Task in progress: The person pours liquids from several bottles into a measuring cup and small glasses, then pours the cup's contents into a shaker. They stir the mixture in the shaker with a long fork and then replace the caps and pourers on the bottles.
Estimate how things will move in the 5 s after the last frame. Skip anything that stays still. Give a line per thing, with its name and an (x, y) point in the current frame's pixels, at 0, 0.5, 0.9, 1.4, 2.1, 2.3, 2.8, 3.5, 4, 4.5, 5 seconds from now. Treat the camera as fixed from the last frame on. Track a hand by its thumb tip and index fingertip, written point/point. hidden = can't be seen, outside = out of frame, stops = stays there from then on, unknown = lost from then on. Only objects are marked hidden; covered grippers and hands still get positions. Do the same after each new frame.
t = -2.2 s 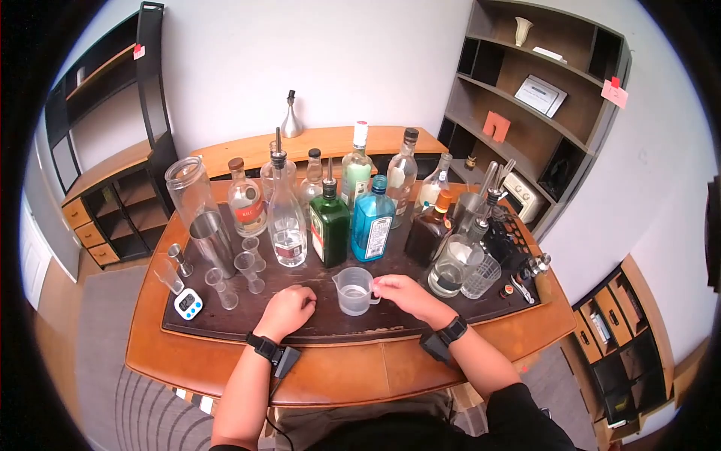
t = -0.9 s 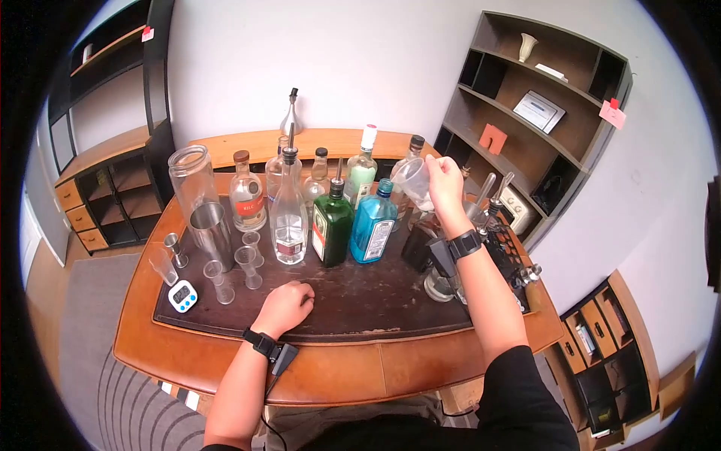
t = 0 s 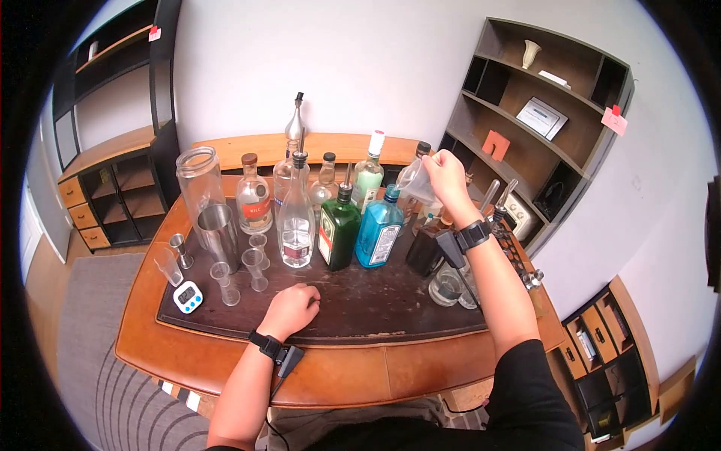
clear plastic measuring cup: (418, 182) (418, 180) (417, 178) (418, 177) (418, 173) (417, 172) (402, 176) (408, 174) (403, 218) (372, 284) (373, 284)
right hand: (424, 158)/(435, 170) (422, 155)/(435, 167) (419, 154)/(432, 164) (417, 153)/(429, 160) (412, 151)/(421, 151) (410, 150)/(417, 149) (386, 151)/(390, 149) (403, 151)/(414, 157) (426, 206)/(422, 215) (405, 278)/(399, 276) (411, 294)/(411, 286)

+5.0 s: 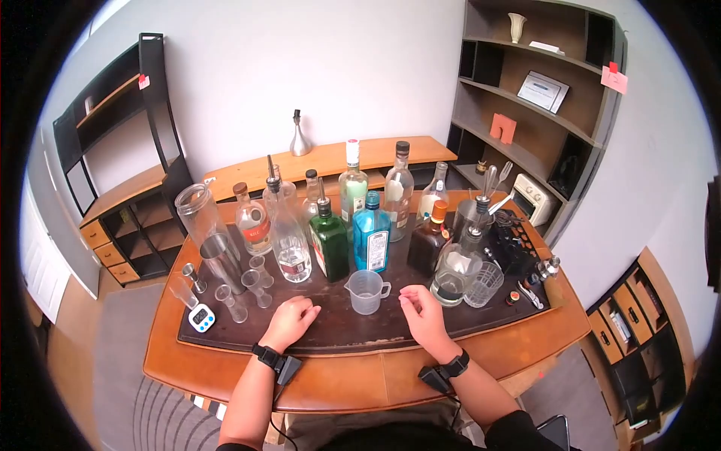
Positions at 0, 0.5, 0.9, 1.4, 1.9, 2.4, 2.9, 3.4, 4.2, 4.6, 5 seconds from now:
clear plastic measuring cup: (365, 292) (365, 292) (365, 292) (365, 292) (365, 292) (394, 314) (493, 320) (485, 299) (494, 298) stops
metal bottle pourer: hidden (483, 176) (410, 178) (372, 189) stops
dark green screw cap: (511, 300) (511, 300) (511, 300) (511, 300) (511, 300) (511, 300) (511, 300) (511, 300) (511, 300) (511, 300) (520, 287)
cork stopper with dark top: (515, 295) (515, 295) (515, 295) (515, 295) (515, 295) (515, 295) (515, 295) (515, 295) (515, 295) (483, 296) (442, 296)
right hand: (401, 300)/(402, 292) (483, 185)/(489, 179) (410, 166)/(411, 160) (367, 185)/(373, 182) (386, 269)/(388, 251) (414, 322)/(412, 323) (503, 335)/(502, 335) (497, 311)/(498, 310) (482, 316)/(484, 310) (511, 308)/(522, 297) (519, 292)/(528, 287)

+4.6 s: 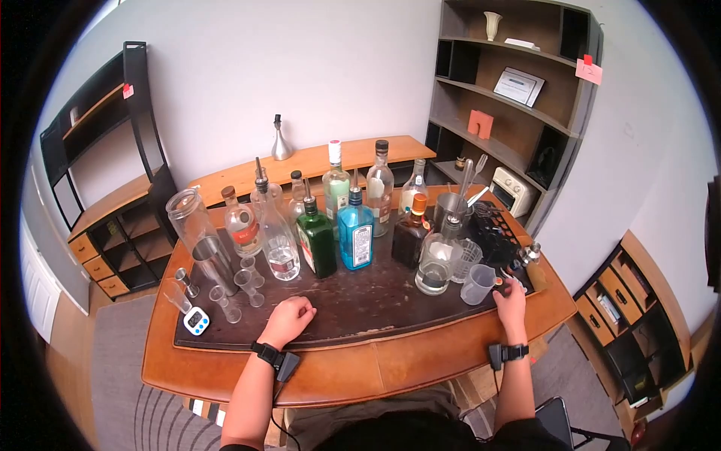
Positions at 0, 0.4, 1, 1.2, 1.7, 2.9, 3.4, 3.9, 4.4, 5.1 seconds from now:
dark green screw cap: (498, 283) (502, 273) (357, 279) (354, 286) (354, 289) (354, 292) (359, 288) stops
cork stopper with dark top: (467, 282) (427, 282) (349, 281) (347, 286) (347, 290) (362, 289) (347, 288) (342, 284) (337, 282) (341, 287)
left hand: (313, 311)/(306, 311) (312, 311)/(305, 311) (346, 299)/(345, 276) (348, 298)/(347, 281) (348, 306)/(345, 290) (344, 299)/(350, 291) (334, 294)/(342, 288) (332, 295)/(337, 281) (326, 290)/(336, 278) (328, 290)/(338, 282)
right hand: (496, 293)/(506, 281) (502, 278)/(510, 272) (360, 291)/(359, 274) (356, 297)/(354, 281) (357, 302)/(352, 288) (355, 305)/(359, 287) (360, 299)/(361, 285) (363, 295)/(363, 277) (361, 298)/(361, 281) (360, 301)/(361, 284)

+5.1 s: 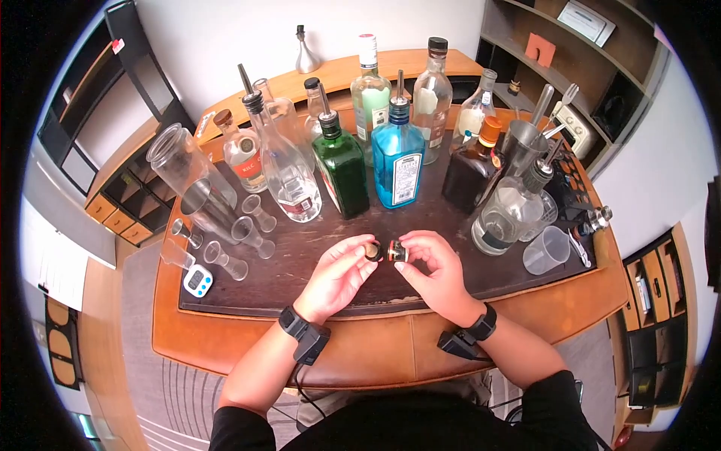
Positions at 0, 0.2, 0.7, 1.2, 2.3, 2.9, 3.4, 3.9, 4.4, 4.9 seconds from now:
dark green screw cap: (399, 251) (395, 253) (394, 257) (396, 258) (397, 253) (395, 256) (396, 257) (477, 269) (580, 242) (573, 246)
cork stopper with dark top: (373, 251) (375, 249) (375, 255) (378, 259) (381, 255) (381, 258) (383, 259) (456, 277) (574, 241) (577, 242)
left hand: (354, 248)/(369, 235) (358, 247)/(371, 234) (360, 249)/(371, 241) (374, 262)/(376, 249) (374, 263)/(374, 247) (375, 266)/(376, 253) (377, 268)/(379, 254) (374, 269)/(378, 250) (386, 275)/(391, 269) (388, 278)/(393, 272)
right hand: (399, 266)/(402, 244) (398, 266)/(400, 245) (396, 268)/(399, 249) (395, 269)/(399, 250) (394, 268)/(397, 245) (393, 271)/(396, 247) (394, 270)/(397, 250) (475, 289)/(487, 258) (574, 249)/(585, 246) (611, 244)/(612, 247)

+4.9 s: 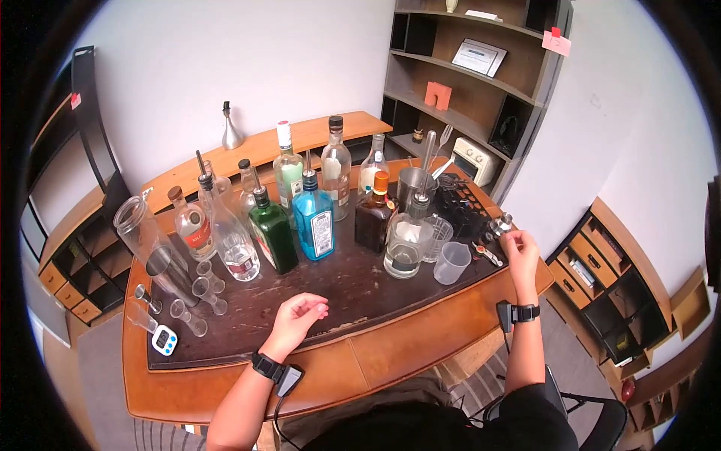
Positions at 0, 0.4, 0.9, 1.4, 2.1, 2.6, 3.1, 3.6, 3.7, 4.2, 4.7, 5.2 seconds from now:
left hand: (322, 307)/(325, 302) (320, 305)/(314, 320) (321, 307)/(321, 303) (321, 305)/(322, 305) (316, 301)/(312, 299) (319, 310)/(315, 299) (324, 314)/(322, 308) (326, 317)/(323, 306) (327, 317)/(324, 306) (317, 312)/(316, 303) (321, 315)/(321, 309) (319, 315)/(320, 308)
right hand: (505, 237)/(508, 239) (372, 296)/(385, 294) (348, 298)/(352, 296) (350, 297)/(356, 297) (353, 298)/(356, 296) (356, 295)/(353, 290) (349, 299)/(351, 294) (346, 299)/(358, 298) (347, 296)/(354, 296) (357, 294)/(359, 294) (361, 291)/(368, 297) (437, 149)/(442, 151)

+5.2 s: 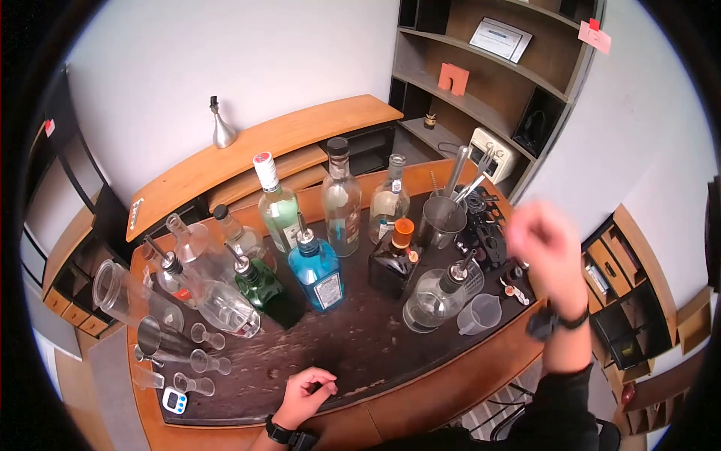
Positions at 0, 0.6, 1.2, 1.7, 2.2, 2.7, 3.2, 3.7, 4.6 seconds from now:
clear Martini bottle: (389, 204) (387, 205) (405, 121) (415, 242) (326, 372) (316, 363) (319, 365) (315, 360) (295, 387)
left hand: (332, 386)/(332, 379) (335, 387)/(336, 381) (334, 389)/(336, 385) (334, 389)/(334, 383) (325, 426)/(316, 365) (323, 417)/(324, 367) (327, 416)/(325, 370) (333, 414)/(315, 361) (275, 421)/(304, 359)
right hand: (499, 238)/(504, 238) (390, 185)/(395, 172) (424, 67)/(421, 63) (426, 3)/(412, 26) (286, 318)/(288, 308) (284, 317)/(282, 299) (295, 327)/(291, 309) (291, 376)/(290, 322) (293, 416)/(285, 359)

